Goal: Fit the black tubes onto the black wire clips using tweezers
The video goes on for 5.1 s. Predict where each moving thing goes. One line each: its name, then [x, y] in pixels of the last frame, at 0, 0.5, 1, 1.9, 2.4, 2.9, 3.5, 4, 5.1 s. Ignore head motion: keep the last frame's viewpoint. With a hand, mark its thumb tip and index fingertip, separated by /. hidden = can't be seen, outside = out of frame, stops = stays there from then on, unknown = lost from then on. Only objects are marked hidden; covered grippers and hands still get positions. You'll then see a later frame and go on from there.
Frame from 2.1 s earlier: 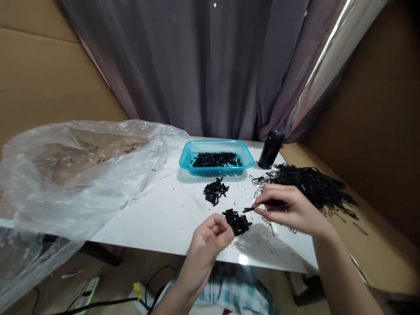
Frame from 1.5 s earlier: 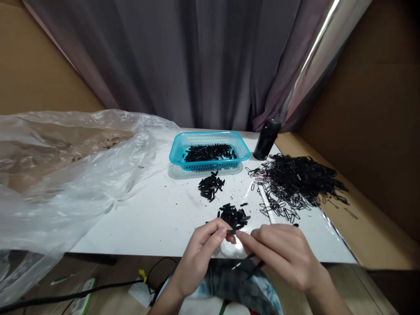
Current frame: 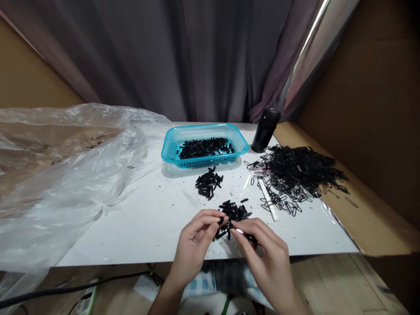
black tweezers: [247, 235] [246, 237] [247, 237] [246, 239] [245, 239] [251, 241] [254, 238] [272, 248] [248, 244]
small black tube: [221, 220] [222, 222] [220, 219] [222, 219] [224, 221] [224, 223] [212, 210] [202, 197] [202, 197]
left hand: [220, 222]/[225, 226] [220, 223]/[227, 226] [220, 222]/[225, 224] [217, 222]/[225, 225] [218, 224]/[226, 227] [219, 224]/[227, 229] [206, 215]/[211, 224] [208, 222]/[211, 220] [218, 224]/[220, 233]
right hand: [238, 235]/[230, 230] [238, 235]/[229, 230] [240, 236]/[231, 231] [242, 238]/[231, 228] [248, 236]/[232, 227] [247, 240]/[234, 238] [251, 238]/[240, 229] [266, 250]/[258, 244] [243, 241]/[236, 229]

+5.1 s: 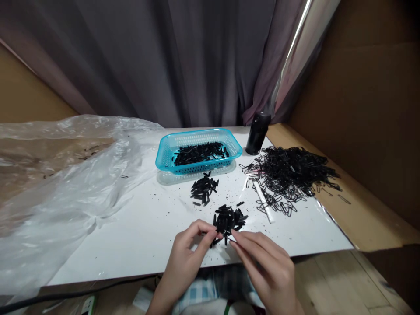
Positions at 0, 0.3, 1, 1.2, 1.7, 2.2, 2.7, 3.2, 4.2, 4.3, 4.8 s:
black tweezers: [243, 249] [243, 250] [243, 251] [243, 251] [243, 253] [244, 250] [248, 252] [258, 250] [246, 251] stops
left hand: [213, 230]/[216, 239] [212, 233]/[213, 245] [212, 238]/[215, 249] [213, 238]/[216, 248] [212, 237]/[215, 247] [213, 240]/[218, 247] [215, 243]/[220, 251] [212, 236]/[216, 243] [212, 241]/[218, 247] [213, 242]/[219, 247] [212, 244]/[221, 247]
right hand: [238, 246]/[230, 235] [238, 247]/[229, 236] [240, 250]/[230, 241] [241, 251]/[230, 242] [242, 251]/[229, 242] [244, 249]/[230, 244] [242, 248]/[231, 247] [249, 250]/[242, 246] [244, 250]/[232, 244] [244, 250]/[232, 245] [244, 248]/[229, 247]

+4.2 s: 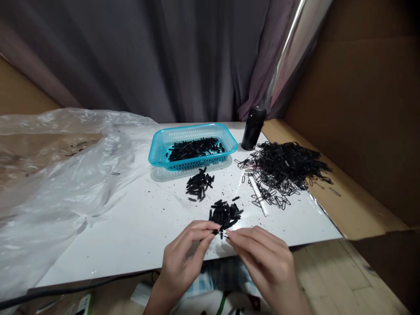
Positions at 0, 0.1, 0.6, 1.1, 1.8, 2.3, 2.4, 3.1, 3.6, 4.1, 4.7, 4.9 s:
black tweezers: [241, 244] [241, 244] [241, 243] [235, 269] [240, 243] [241, 245] [244, 253] [242, 244] [241, 251] [244, 246] stops
right hand: [239, 243]/[227, 238] [239, 244]/[227, 239] [239, 241]/[224, 241] [229, 267]/[221, 269] [241, 244]/[226, 240] [242, 244]/[226, 245] [240, 251]/[226, 252] [244, 247]/[229, 239] [244, 254]/[226, 247] [245, 248]/[233, 239] stops

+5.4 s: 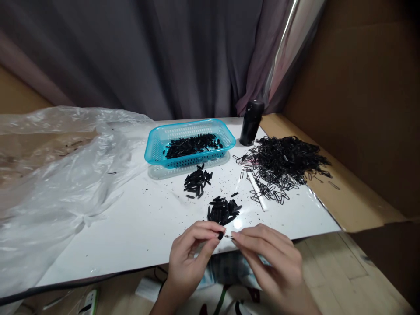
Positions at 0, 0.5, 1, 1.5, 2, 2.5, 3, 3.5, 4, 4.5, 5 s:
black tweezers: [244, 245] [243, 244] [244, 246] [245, 245] [246, 246] [242, 245] [244, 243] [241, 284] [241, 248] [242, 244] [243, 243]
small black tube: [220, 235] [219, 237] [218, 238] [219, 239] [220, 236] [219, 234] [221, 233] [219, 229] [214, 230] [219, 234] [220, 234]
left hand: [215, 236]/[217, 243] [215, 235]/[217, 243] [214, 237]/[215, 246] [214, 236]/[215, 245] [218, 235]/[218, 244] [216, 235]/[217, 242] [215, 235]/[220, 242] [213, 230]/[216, 239] [208, 231]/[208, 238] [212, 234]/[213, 242] [214, 236]/[215, 243]
right hand: [245, 246]/[231, 241] [241, 246]/[229, 240] [240, 243]/[228, 240] [241, 243]/[228, 240] [243, 246]/[231, 243] [245, 248]/[231, 241] [247, 243]/[232, 240] [243, 272]/[232, 279] [237, 245]/[225, 239] [240, 242]/[227, 236] [244, 240]/[229, 234]

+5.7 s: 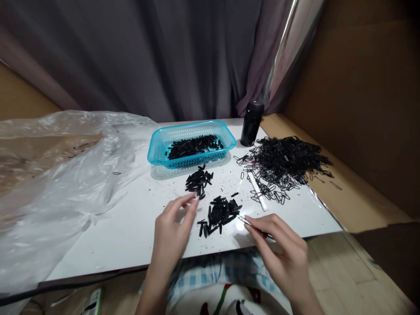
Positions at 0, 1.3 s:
black tweezers: [258, 228] [262, 237]
left hand: [197, 205]/[196, 199] [200, 200]/[194, 180]
right hand: [253, 230]/[244, 223] [257, 238]/[248, 233]

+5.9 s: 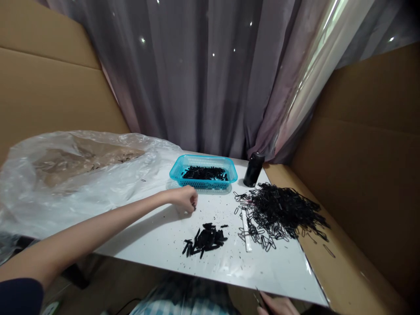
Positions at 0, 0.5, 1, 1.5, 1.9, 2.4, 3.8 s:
black tweezers: hidden hidden hidden [226, 195] [221, 204] [214, 205] [217, 206]
small black tube: hidden hidden hidden [206, 212] [203, 199] stops
left hand: [197, 209]/[198, 204] [201, 166]/[204, 162] [208, 245]/[215, 229] [207, 212]/[209, 213] [204, 199]/[204, 203] [203, 203]/[202, 207] [201, 205]/[200, 210]

